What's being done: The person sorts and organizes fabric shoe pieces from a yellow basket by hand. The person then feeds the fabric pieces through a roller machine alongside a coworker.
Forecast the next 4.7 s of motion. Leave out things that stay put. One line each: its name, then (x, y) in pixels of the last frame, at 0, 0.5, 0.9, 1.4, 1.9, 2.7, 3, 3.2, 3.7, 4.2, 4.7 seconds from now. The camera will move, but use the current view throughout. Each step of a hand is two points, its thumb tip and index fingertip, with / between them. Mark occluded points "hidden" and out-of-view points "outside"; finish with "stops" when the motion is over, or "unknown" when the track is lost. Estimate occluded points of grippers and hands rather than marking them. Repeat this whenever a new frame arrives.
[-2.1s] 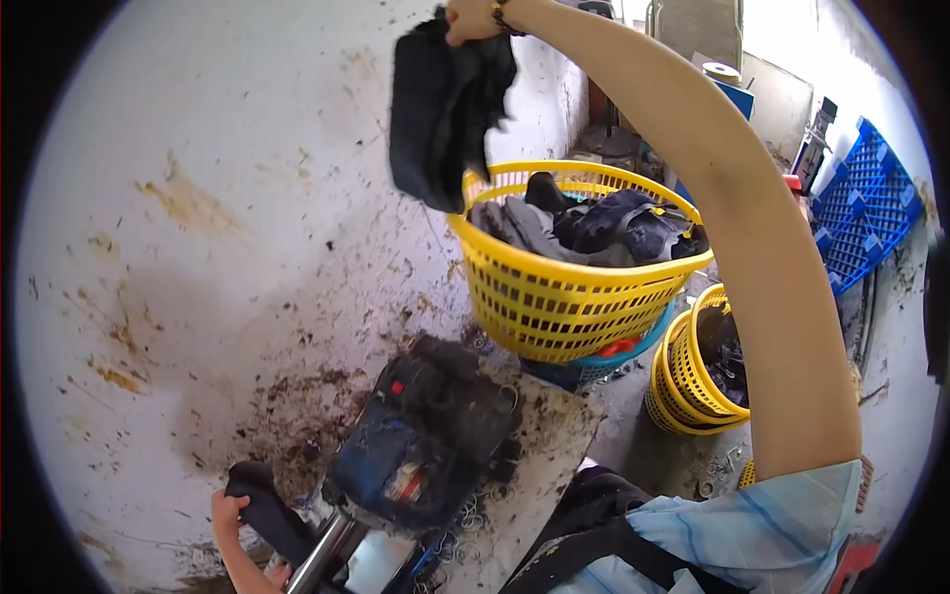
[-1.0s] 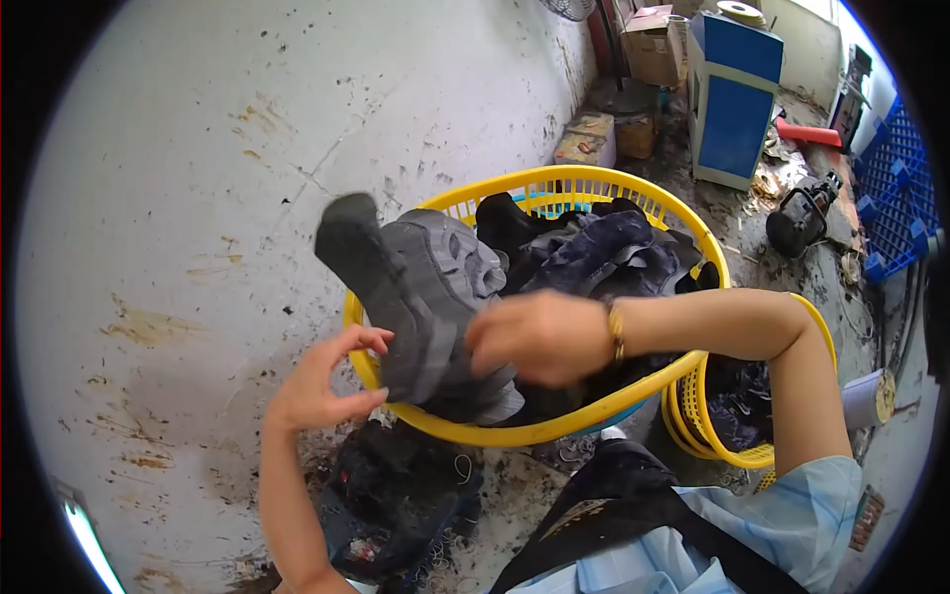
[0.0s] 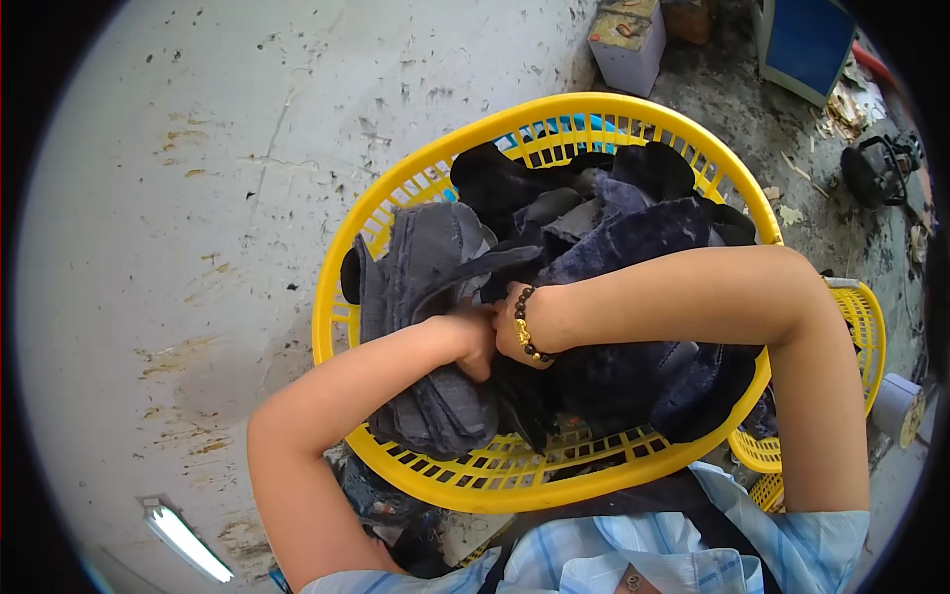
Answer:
stack of grey fabric shoe pieces: (423, 319) (394, 321) (397, 325) (396, 315) (404, 310) (410, 310) (414, 311) (396, 307) (372, 268) (417, 309) (417, 309)
long charcoal fabric shoe piece: hidden hidden hidden hidden hidden hidden hidden hidden (346, 304) (556, 281) (493, 291)
black fabric shoe piece: hidden hidden hidden hidden hidden hidden hidden hidden (252, 165) (559, 158) (716, 59)
left hand: (476, 374)/(496, 345) (439, 393)/(449, 374) (442, 387)/(447, 369) (441, 375)/(443, 356) (443, 379)/(443, 359) (454, 374)/(445, 354) (477, 360)/(470, 341) (449, 370)/(443, 352) (436, 274)/(434, 234) (520, 311)/(499, 265) (476, 342)/(469, 320)
right hand: (544, 352)/(526, 337) (507, 358)/(501, 342) (486, 380)/(520, 365) (463, 365)/(494, 361) (424, 385)/(462, 373) (468, 291)/(466, 266) (466, 283)/(454, 263) (471, 272)/(457, 254) (268, 226)/(272, 183) (579, 183)/(577, 127) outside

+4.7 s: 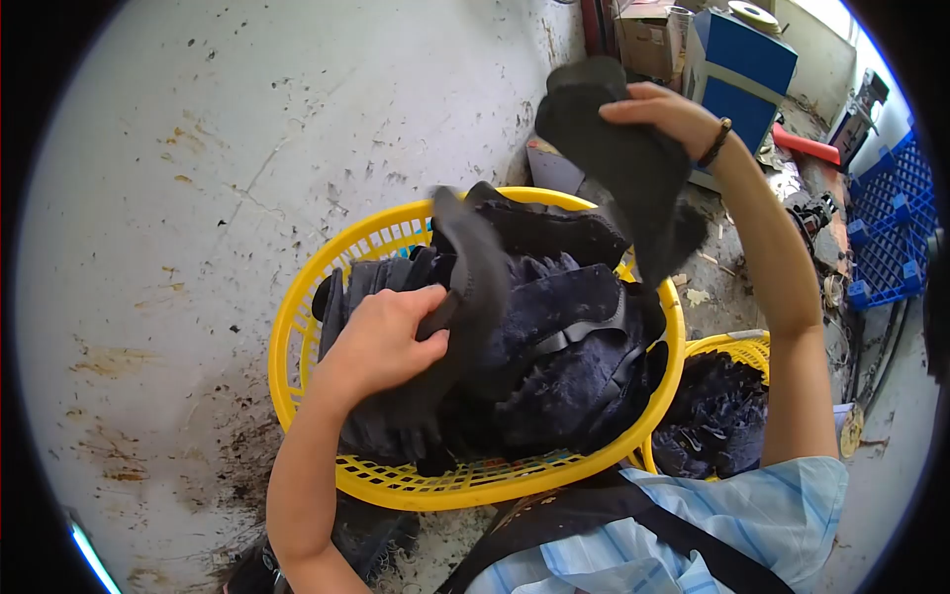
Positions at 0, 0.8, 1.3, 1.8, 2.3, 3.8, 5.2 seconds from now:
stack of grey fabric shoe pieces: (364, 304) (364, 304) (364, 304) (364, 304) (364, 304) (364, 304) (356, 350)
black fabric shoe piece: (623, 160) (536, 218) (536, 218) hidden hidden hidden hidden
bundle of navy plush shoe pieces: hidden (559, 402) (531, 333) (515, 390) (538, 381) (436, 546) (432, 545)
left hand: (448, 341)/(442, 328) (360, 179)/(378, 186) (501, 345)/(482, 293) (510, 343)/(498, 331) (498, 288)/(484, 325) outside/(394, 593) (396, 366)/(389, 357)
right hand: (606, 115)/(597, 114) (478, 362)/(470, 321) (558, 241)/(551, 211) (619, 252)/(579, 228) (588, 344)/(612, 323) outside (594, 226)/(584, 225)

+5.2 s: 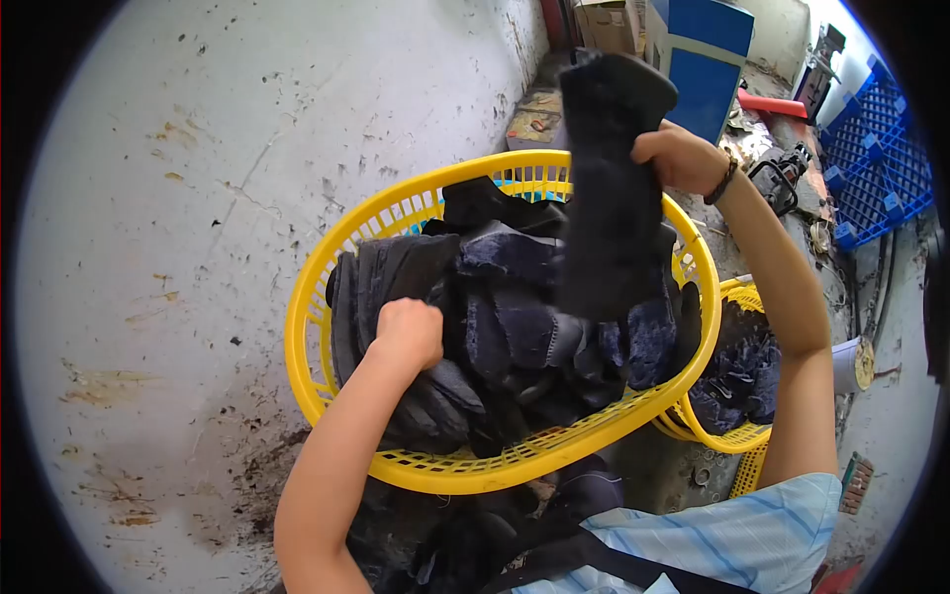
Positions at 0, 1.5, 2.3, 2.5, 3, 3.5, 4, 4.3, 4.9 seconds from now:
stack of grey fabric shoe pieces: (389, 319) (408, 326) (408, 326) (408, 326) (408, 326) (408, 326) (383, 324) stops
bundle of dark plush shoe pieces: hidden (553, 256) (317, 551) outside (449, 581) (439, 539) stops
purple-grey plush shoe piece: hidden hidden hidden hidden hidden (486, 318) (507, 352) (510, 346) (600, 284)
left hand: (432, 335)/(422, 328) (517, 288)/(518, 297) (161, 569)/(210, 561) outside/(353, 575) outside (428, 500)/(437, 482) (429, 377)/(416, 367) (427, 375)/(416, 348) (428, 379)/(414, 365)
right hand: (628, 147)/(618, 149) (567, 238)/(550, 237) (292, 527)/(232, 419) outside (460, 582)/(481, 570) (494, 314)/(491, 314) (518, 328)/(491, 337) (536, 304)/(509, 301) (458, 394)/(474, 354)

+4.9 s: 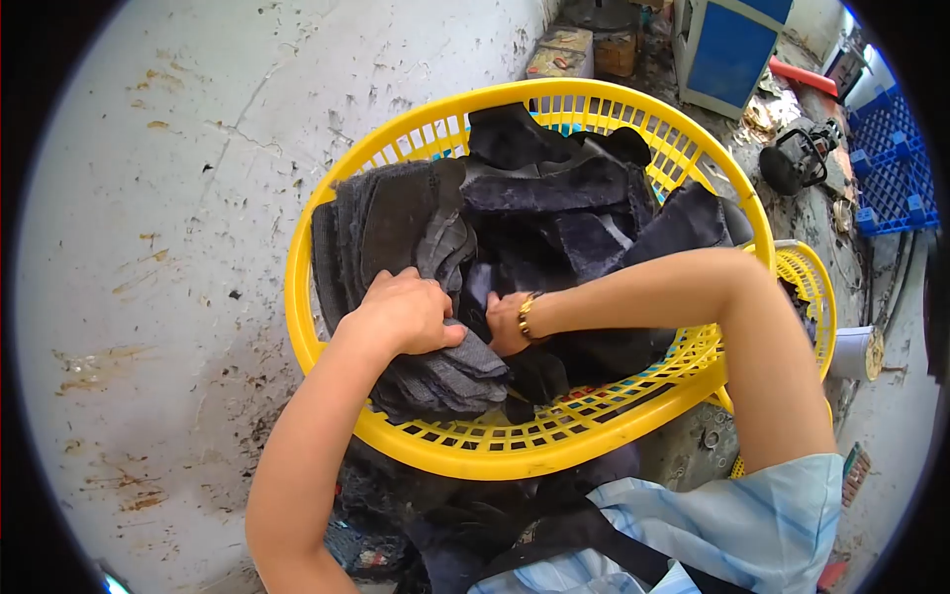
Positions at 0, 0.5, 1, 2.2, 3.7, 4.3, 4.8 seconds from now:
left hand: (458, 334)/(440, 317) (476, 310)/(464, 299) (458, 342)/(465, 335) (476, 332)/(476, 300) (476, 327)/(467, 314) (473, 339)/(461, 324) (478, 334)/(469, 315)
right hand: (485, 348)/(504, 302) (521, 342)/(506, 282) (488, 341)/(462, 282) (510, 311)/(495, 278) (527, 321)/(503, 277) (525, 174)/(523, 164) (545, 297)/(513, 291)

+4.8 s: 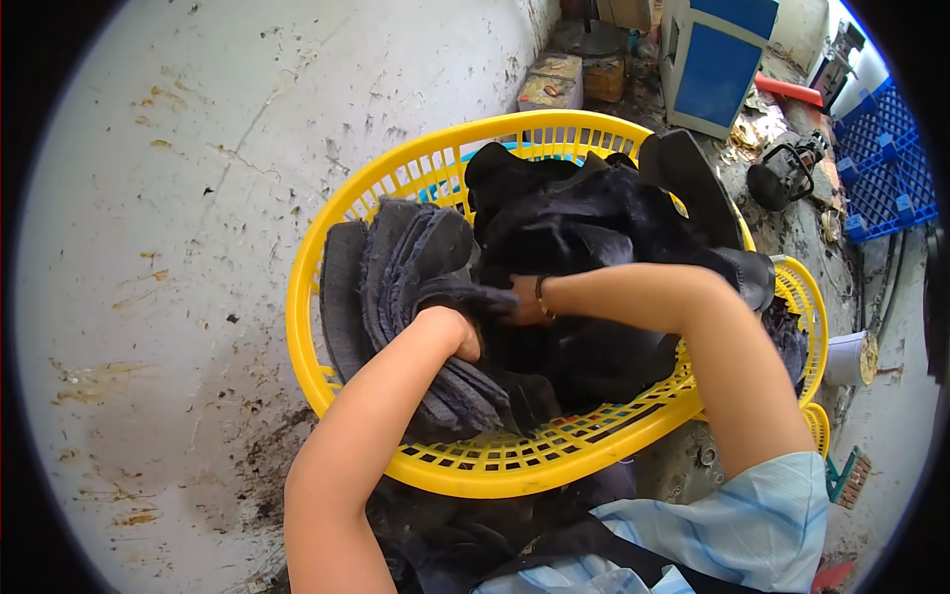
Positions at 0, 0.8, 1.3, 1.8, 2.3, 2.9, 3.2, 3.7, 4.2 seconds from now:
stack of grey fabric shoe pieces: (404, 304) (423, 351) stops
navy plush shoe piece: hidden (537, 239) (226, 511) outside outside outside (304, 591) (289, 533) hidden
left hand: (472, 360)/(464, 343) (479, 249)/(488, 196) (124, 418)/(190, 364) outside outside outside outside outside outside
right hand: (537, 323)/(506, 319) (566, 210)/(544, 193) (305, 558)/(232, 553) outside outside/(323, 583) outside (261, 569)/(255, 563) (263, 522)/(261, 521) (301, 590)/(294, 580)

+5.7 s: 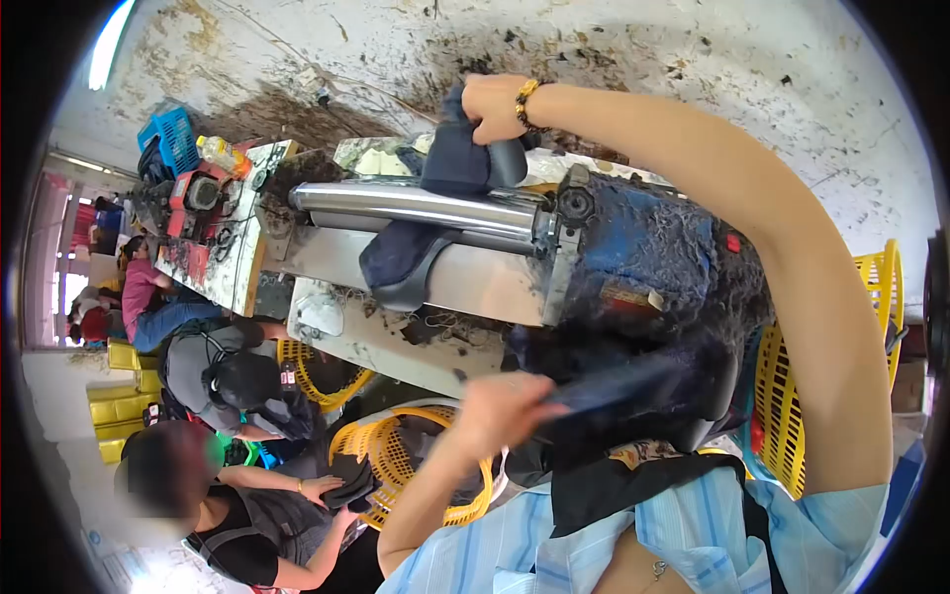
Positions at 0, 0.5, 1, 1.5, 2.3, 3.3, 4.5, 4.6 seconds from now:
navy plush shoe piece: (423, 230) (463, 132) hidden hidden hidden hidden hidden hidden
navy plush shoe piece: (609, 389) (447, 288) (425, 261) (461, 172) hidden hidden hidden hidden
navy plush shoe piece: hidden hidden hidden hidden (682, 380) (431, 266) hidden hidden
navy plush shoe piece: hidden hidden hidden hidden hidden hidden (454, 276) (440, 250)
left hand: (558, 412)/(545, 392) (422, 289)/(417, 301) (608, 419)/(604, 381) (629, 437)/(634, 395) (650, 429)/(646, 377) (572, 385)/(563, 355) (431, 252)/(416, 250) (455, 265)/(439, 257)
right hand: (478, 133)/(494, 115) (513, 77)/(498, 62) (485, 176)/(492, 157) (484, 118)/(480, 101) unknown

